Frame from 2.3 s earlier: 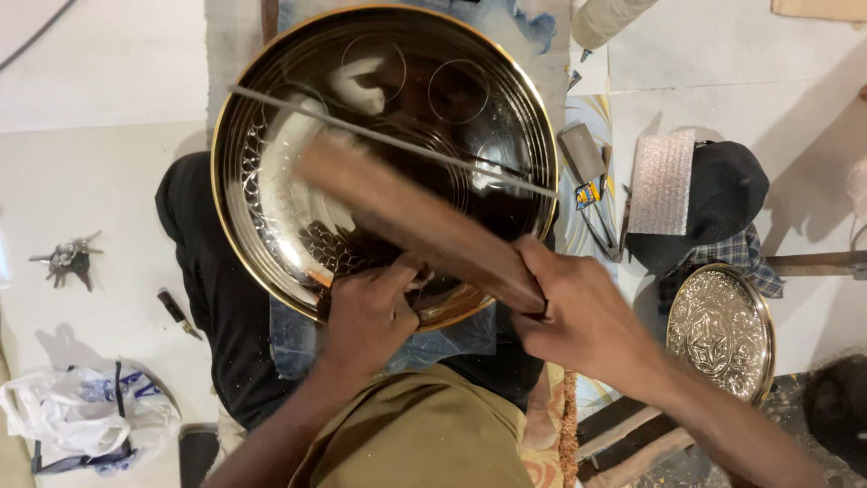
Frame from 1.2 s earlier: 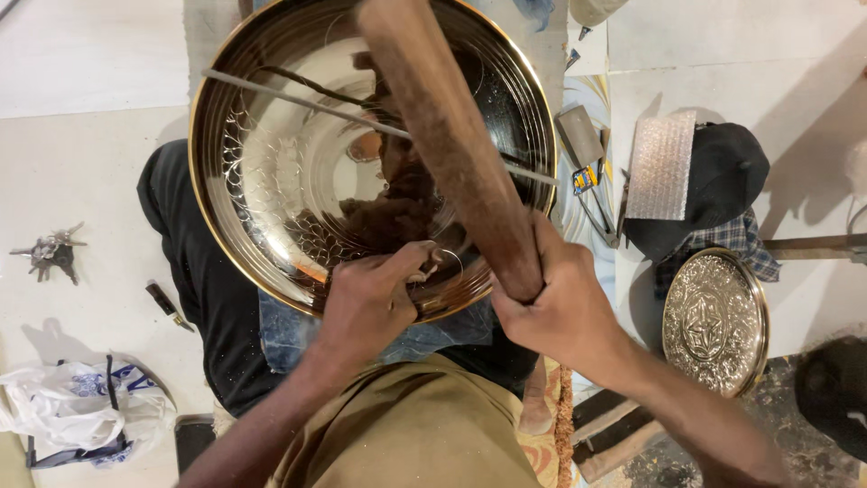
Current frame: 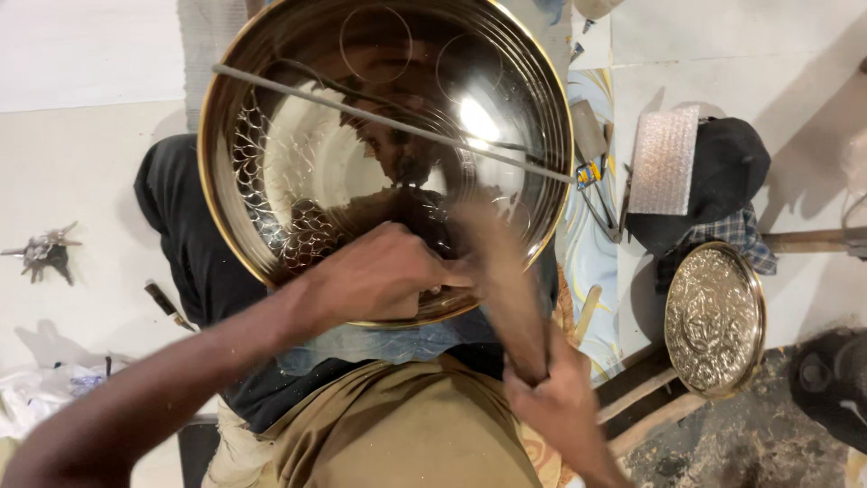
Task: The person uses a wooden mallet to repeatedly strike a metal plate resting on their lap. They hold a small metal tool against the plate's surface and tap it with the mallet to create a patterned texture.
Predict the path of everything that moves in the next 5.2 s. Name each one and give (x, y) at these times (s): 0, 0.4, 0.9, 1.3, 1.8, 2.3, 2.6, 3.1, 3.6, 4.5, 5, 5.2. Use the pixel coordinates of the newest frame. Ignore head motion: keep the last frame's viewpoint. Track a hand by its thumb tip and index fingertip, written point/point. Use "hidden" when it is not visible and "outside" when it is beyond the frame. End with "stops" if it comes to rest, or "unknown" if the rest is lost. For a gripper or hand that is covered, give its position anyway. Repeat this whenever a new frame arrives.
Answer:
wooden mallet: (505, 287) (441, 241) (404, 200) (504, 193) (453, 223) (516, 265) (500, 310) (488, 280) (480, 171) (495, 218) (603, 280) (613, 365)
small metal chisel: (454, 278) (422, 277) (409, 276) (440, 261) (432, 272) (460, 287) (455, 306) (447, 288) (434, 266) (440, 273) (465, 308) (465, 320)
left hand: (417, 278)/(476, 281) (399, 292)/(429, 258) (404, 302)/(404, 260) (412, 288)/(436, 253) (405, 295)/(437, 251) (425, 288)/(470, 281) (416, 291)/(481, 300) (421, 301)/(461, 276) (397, 305)/(425, 260) (399, 305)/(438, 263) (438, 298)/(485, 300) (434, 309)/(467, 319)
right hand: (507, 356)/(525, 333) (535, 321)/(533, 279) (539, 300)/(525, 256) (473, 325)/(486, 295) (520, 307)/(528, 271) (512, 349)/(530, 315) (500, 371)/(519, 355) (523, 354)/(540, 309) (518, 309)/(522, 267) (482, 337)/(498, 312) (512, 352)/(529, 337) (514, 365)/(530, 369)

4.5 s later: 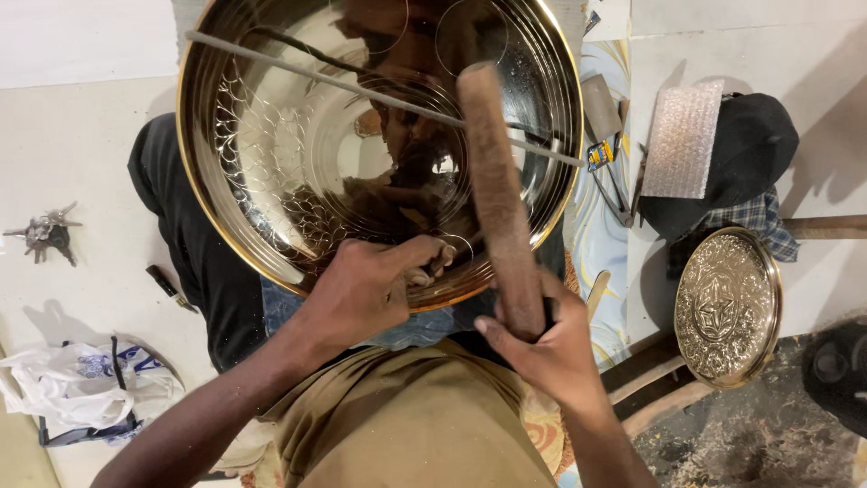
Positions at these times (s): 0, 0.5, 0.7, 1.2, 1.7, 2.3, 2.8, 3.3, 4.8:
wooden mallet: (500, 201) (612, 266) (619, 353) (598, 397) (511, 295) (414, 233) (542, 105) (541, 240) (516, 199)
small metal chisel: (442, 258) (467, 293) (467, 306) (462, 315) (447, 293) (405, 278) (371, 257) (461, 214) (478, 229)
left hand: (400, 290)/(440, 246) (439, 283)/(487, 285) (436, 294)/(469, 305) (433, 299)/(471, 322) (438, 290)/(466, 289) (390, 296)/(408, 252) (390, 255)/(384, 233) (414, 236)/(457, 192) (406, 248)/(463, 215)
right hand: (484, 323)/(501, 297) (515, 338)/(534, 323) (518, 350)/(533, 355) (517, 358)/(527, 371) (517, 358)/(531, 339) (537, 296)/(527, 252) (492, 290)/(490, 216) (508, 325)/(532, 307) (538, 294)/(555, 254)

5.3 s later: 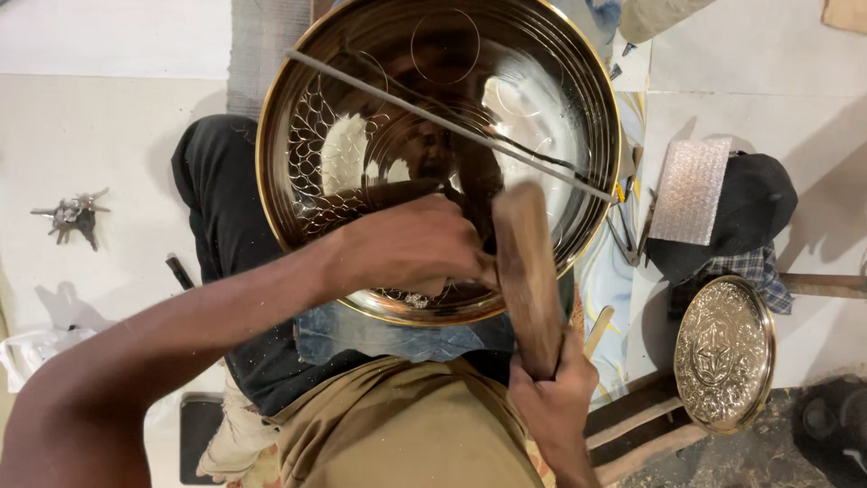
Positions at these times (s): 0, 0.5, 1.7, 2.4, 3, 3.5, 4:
wooden mallet: (530, 281) (559, 269) (499, 203) (429, 216) (591, 219) (597, 290) (521, 229)
small metal chisel: (488, 277) (505, 254) (472, 243) (428, 260) (494, 255) (498, 270) (485, 249)
left hand: (443, 262)/(495, 268) (454, 253)/(515, 246) (427, 263)/(464, 228) (416, 262)/(437, 243) (432, 254)/(482, 240) (456, 246)/(512, 255) (431, 263)/(480, 244)
right hand: (519, 344)/(548, 330) (506, 352)/(525, 336) (551, 312)/(569, 280) (568, 305)/(564, 246) (543, 323)/(562, 299) (522, 349)/(544, 335) (535, 334)/(554, 312)

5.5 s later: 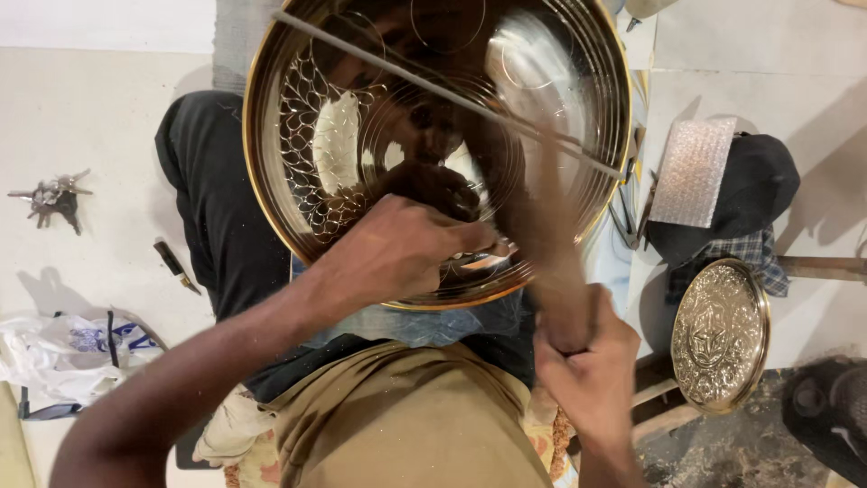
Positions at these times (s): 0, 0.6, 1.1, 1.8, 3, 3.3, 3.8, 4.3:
wooden mallet: (553, 237) (561, 286) (574, 219) (606, 275) (528, 226) (520, 226) (617, 254) (589, 278)
small metal chisel: (499, 248) (498, 269) (494, 246) (504, 249) (493, 238) (475, 229) (153, 225) hidden
left hand: (424, 254)/(492, 235) (448, 241)/(509, 251) (436, 253)/(488, 230) (446, 257)/(490, 242) (434, 241)/(486, 228) (434, 236)/(469, 225) (162, 206)/(174, 223) (233, 285)/(235, 291)
right hand: (538, 320)/(561, 295) (525, 340)/(545, 334) (540, 307)/(565, 288) (546, 318)/(568, 303) (546, 307)/(564, 284) (549, 313)/(568, 288) (567, 284)/(578, 277) (562, 301)/(555, 309)

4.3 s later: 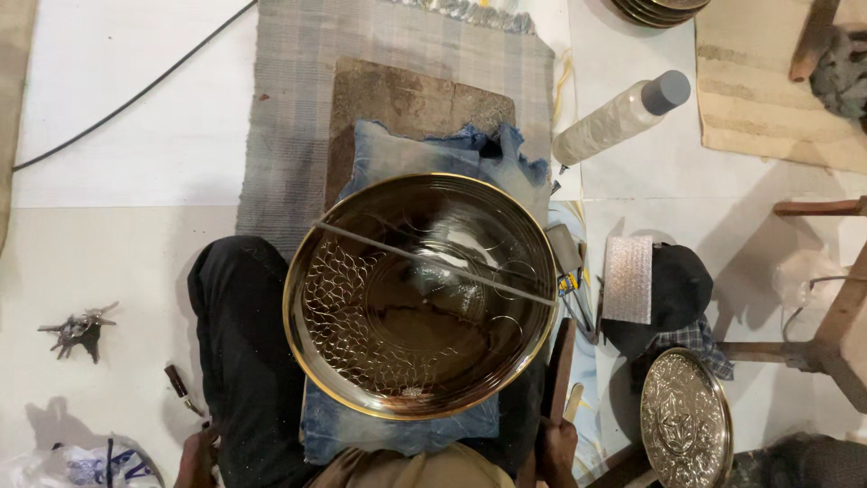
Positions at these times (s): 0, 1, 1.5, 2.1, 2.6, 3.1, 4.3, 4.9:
wooden mallet: (561, 373) (567, 368) (598, 330) (642, 276) (619, 272) (586, 291) (471, 336) (368, 307)
small metal chisel: hidden hidden (202, 405) (232, 435) hidden hidden (401, 357) (404, 374)
left hand: (224, 402)/(225, 408) (228, 392)/(236, 413) (220, 382)/(215, 368) (290, 373)/(248, 405) (293, 335)/(213, 357) (374, 334)/(296, 335) (386, 374)/(407, 336) (383, 392)/(398, 358)
right hand: (539, 397)/(535, 405) (537, 401)/(537, 409) (563, 376)/(571, 366) (556, 312)/(557, 314) (537, 296)/(560, 289) (515, 334)/(526, 341) (490, 444)/(504, 418) (493, 391)/(477, 336)

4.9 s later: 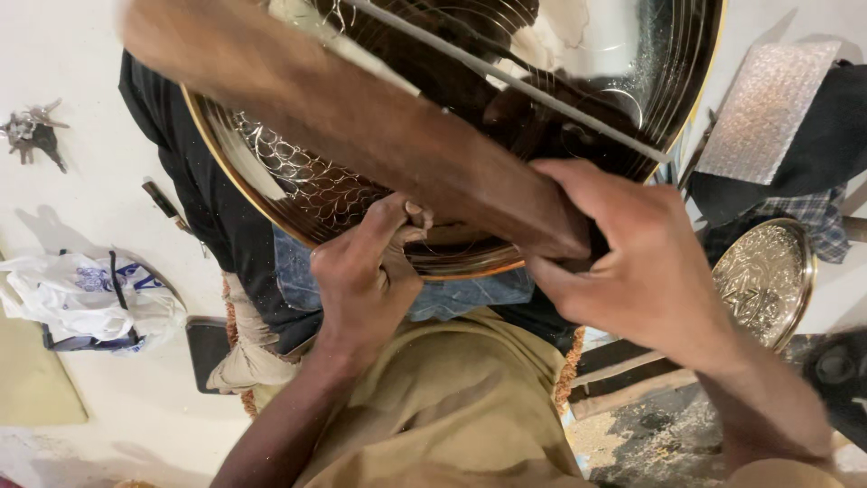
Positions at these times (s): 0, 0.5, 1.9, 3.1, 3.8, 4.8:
wooden mallet: (359, 122) (354, 165) (503, 175) (498, 158) (371, 194) (548, 269)
small metal chisel: (415, 220) (409, 235) (466, 232) (444, 209) (405, 247) (472, 263)
left hand: (389, 237)/(406, 199) (388, 248)/(404, 214) (404, 257)/(451, 227) (402, 247)/(437, 195) (402, 262)/(401, 227) (399, 258)/(465, 241)
right hand: (529, 257)/(520, 181) (544, 257)/(546, 204) (559, 309)/(572, 275) (542, 293)/(572, 261) (581, 260)/(572, 201) (525, 328)/(542, 326)

